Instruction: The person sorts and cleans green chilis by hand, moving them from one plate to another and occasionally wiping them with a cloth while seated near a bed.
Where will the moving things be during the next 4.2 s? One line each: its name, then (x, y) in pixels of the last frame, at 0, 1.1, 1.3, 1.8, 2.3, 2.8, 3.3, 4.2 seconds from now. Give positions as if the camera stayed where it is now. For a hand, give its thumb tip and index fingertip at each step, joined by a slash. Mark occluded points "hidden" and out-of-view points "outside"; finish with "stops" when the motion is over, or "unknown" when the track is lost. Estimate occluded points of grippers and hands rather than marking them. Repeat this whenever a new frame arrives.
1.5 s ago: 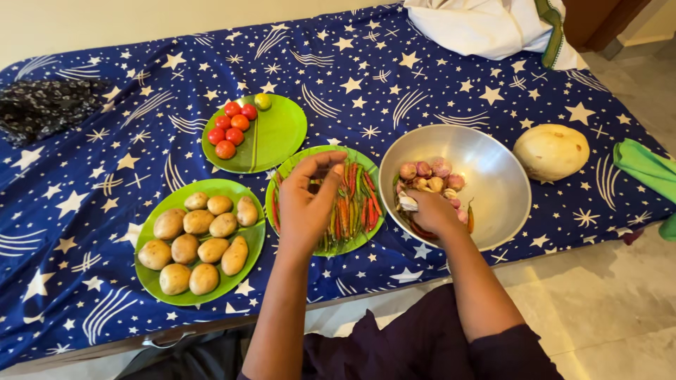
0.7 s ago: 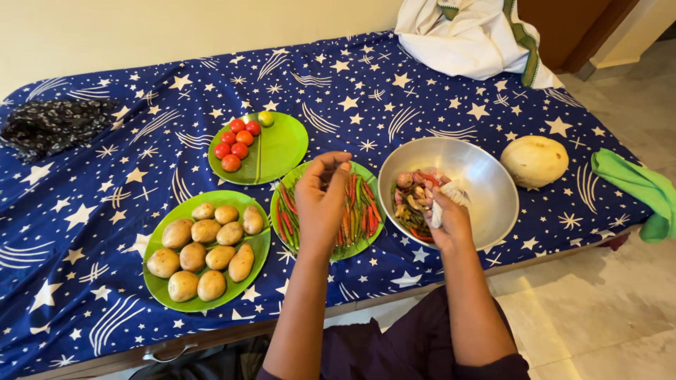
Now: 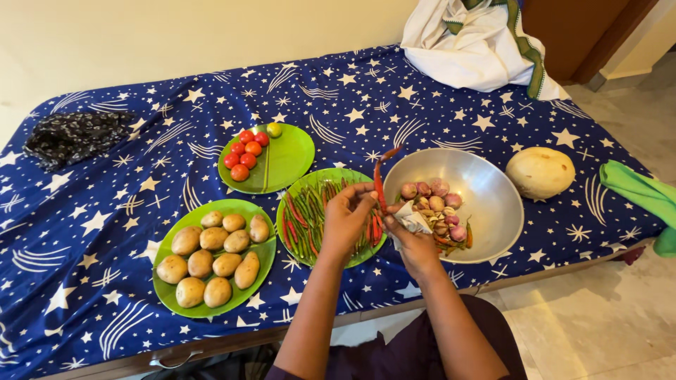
small white wiping cloth: (411, 218) (409, 219) (408, 218) (444, 203) (480, 205) (413, 226) (407, 222) (463, 202)
long red chili: (379, 188) (365, 201) (365, 202) (401, 183) (465, 196) (466, 215) stops
left hand: (374, 195)/(377, 189) (350, 189)/(350, 187) (351, 190)/(349, 188) (359, 195)/(338, 177) (340, 188)/(330, 172) (340, 191)/(336, 178) stops
right hand: (391, 219)/(391, 210) (385, 219)/(384, 213) (383, 219)/(383, 212) (424, 200)/(432, 191) (471, 211)/(474, 196) (409, 245)/(415, 205) (409, 236)/(411, 206) (459, 207)/(460, 195)

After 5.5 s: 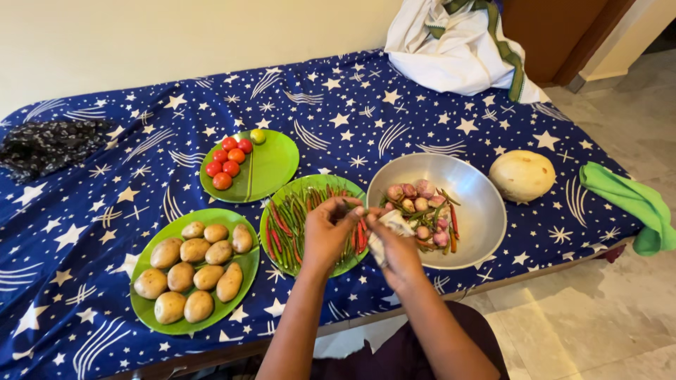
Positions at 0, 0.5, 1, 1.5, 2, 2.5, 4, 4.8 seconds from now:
small white wiping cloth: (389, 229) (391, 229) (363, 235) (398, 215) (376, 230) (379, 232) (561, 358) outside
green chili: (362, 212) (359, 215) (355, 218) (366, 218) (364, 199) (390, 210) (313, 174) (324, 139)
left hand: (362, 211)/(360, 205) (356, 210)/(346, 197) (350, 207)/(349, 206) (351, 223)/(348, 222) (351, 211)/(352, 209) (370, 224)/(371, 223) (296, 195)/(296, 195) (304, 174)/(311, 176)
right hand: (372, 219)/(370, 213) (404, 211)/(387, 207) (350, 233)/(348, 229) (386, 213)/(382, 209) (386, 212)/(365, 216) (379, 215)/(361, 213) (541, 359)/(540, 350) outside

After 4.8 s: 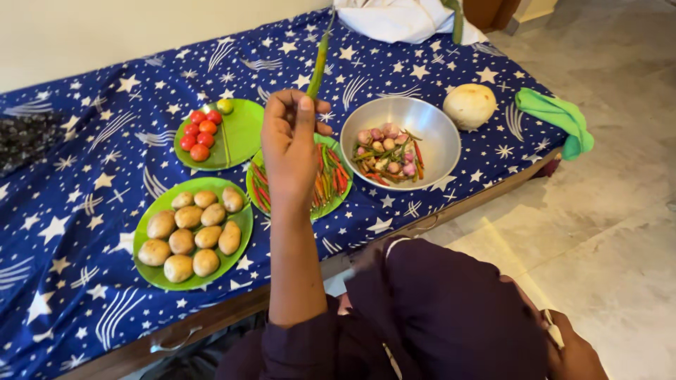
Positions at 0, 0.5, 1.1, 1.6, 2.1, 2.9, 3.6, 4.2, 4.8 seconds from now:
small white wiping cloth: (552, 329) (560, 326) (347, 200) (327, 206) (334, 204) (363, 201) (349, 210) (344, 207) (330, 214)
green chili: (318, 69) (297, 194) (311, 206) (324, 199) (328, 204) (335, 213) (336, 218) (313, 206) (279, 196)
left hand: (306, 99)/(311, 101) (287, 214)/(289, 215) (317, 221)/(310, 214) (321, 221)/(323, 212) (326, 217)/(326, 215) (329, 229)/(337, 226) (334, 227)/(341, 227) (312, 212)/(315, 213) (289, 202)/(277, 204)
right hand: (544, 333)/(547, 317) (539, 310)/(541, 300) (339, 193)/(333, 191) (318, 211)/(313, 207) (326, 202)/(320, 204) (361, 186)/(348, 190) (340, 203)/(333, 207) (332, 210)/(334, 217) (317, 219)/(318, 218)

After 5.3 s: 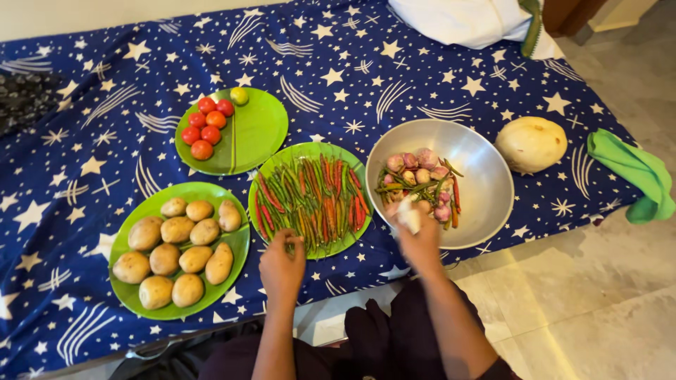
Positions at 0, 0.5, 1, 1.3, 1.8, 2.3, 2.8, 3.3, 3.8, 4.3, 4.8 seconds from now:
small white wiping cloth: (408, 214) (406, 205) (401, 211) (412, 201) (378, 227) (358, 236) (358, 229) (358, 233) (359, 235) (343, 242) (349, 243)
red chili: (402, 224) (402, 224) (385, 227) (374, 228) (357, 231) (337, 242) (334, 238) (336, 239) stops
left hand: (300, 238)/(292, 234) (313, 241)/(307, 234) (320, 245)/(314, 235) (327, 247)/(322, 238) (351, 255)/(349, 249) (337, 254)/(344, 255) (341, 251)/(334, 249) (332, 248)/(342, 243) (332, 249)/(345, 251) (327, 249)/(331, 240) (332, 252)/(333, 251)
right hand: (395, 218)/(393, 208) (400, 215)/(408, 197) (397, 217)/(401, 207) (400, 204)/(405, 196) (363, 224)/(364, 218) (342, 231)/(346, 227) (338, 231)/(344, 222) (344, 228)/(343, 222) (347, 230)/(343, 228) (327, 248)/(322, 223) (332, 241)/(322, 232)

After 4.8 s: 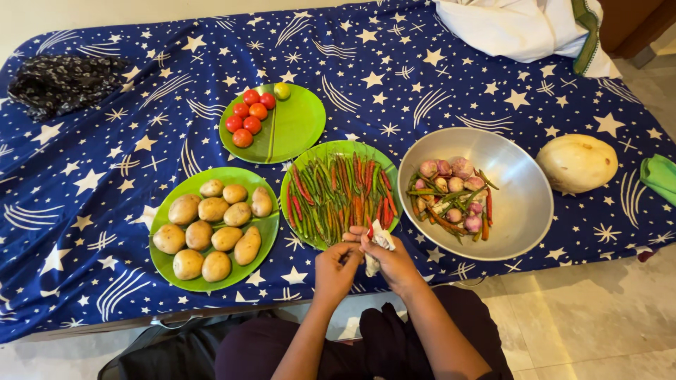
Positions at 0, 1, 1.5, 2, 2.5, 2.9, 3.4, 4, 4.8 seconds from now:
small white wiping cloth: (378, 243) (400, 227) (365, 249) (384, 238) (440, 222) (454, 225) (502, 221) (436, 210) (449, 211)
red chili: (369, 233) (365, 242) (354, 231) (371, 255) (321, 221) (308, 217) (313, 222) stops
left hand: (360, 250)/(361, 250) (356, 262)/(362, 266) (351, 258)/(358, 263) (366, 265)/(369, 267) (316, 241)/(314, 242) (313, 230)/(308, 237) (340, 237)/(331, 247) (356, 246)/(346, 256) (365, 250)/(355, 259)
right hand: (362, 239)/(353, 230) (391, 217)/(381, 209) (348, 241)/(337, 236) (372, 229)/(363, 224) (426, 209)/(417, 203) (444, 210)/(435, 203) (490, 205)/(488, 198) (430, 220)/(441, 209) (430, 222)/(436, 212)

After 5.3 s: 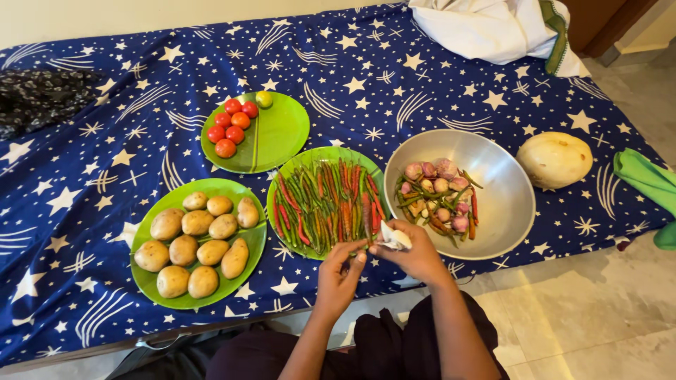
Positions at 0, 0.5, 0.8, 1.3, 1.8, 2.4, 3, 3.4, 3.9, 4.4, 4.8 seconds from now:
small white wiping cloth: (393, 237) (376, 244) (367, 243) (362, 249) (372, 244) (383, 239) (400, 233) (414, 223) (366, 250) (374, 245) (386, 238)
dark reddish-brown chili: (364, 245) (348, 226) (349, 225) (357, 235) hidden hidden (373, 258) (357, 233) (353, 241) (355, 258) (368, 253)
left hand: (364, 255)/(365, 242) (351, 250)/(352, 245) (351, 252)/(348, 250) (348, 257)/(349, 249) (354, 262)/(353, 256) (366, 265)/(361, 261) (370, 270)/(367, 265) (355, 258)/(359, 257) (354, 261)/(363, 258) (360, 264)/(365, 256) (367, 266)/(367, 267)
right hand: (373, 250)/(380, 241) (359, 257)/(362, 243) (356, 261)/(356, 228) (347, 251)/(334, 239) (362, 235)/(349, 238) (379, 226)/(367, 229) (396, 219)/(380, 225) (416, 213)/(395, 205) (350, 257)/(340, 236) (359, 240)/(350, 242) (375, 227)/(365, 234)

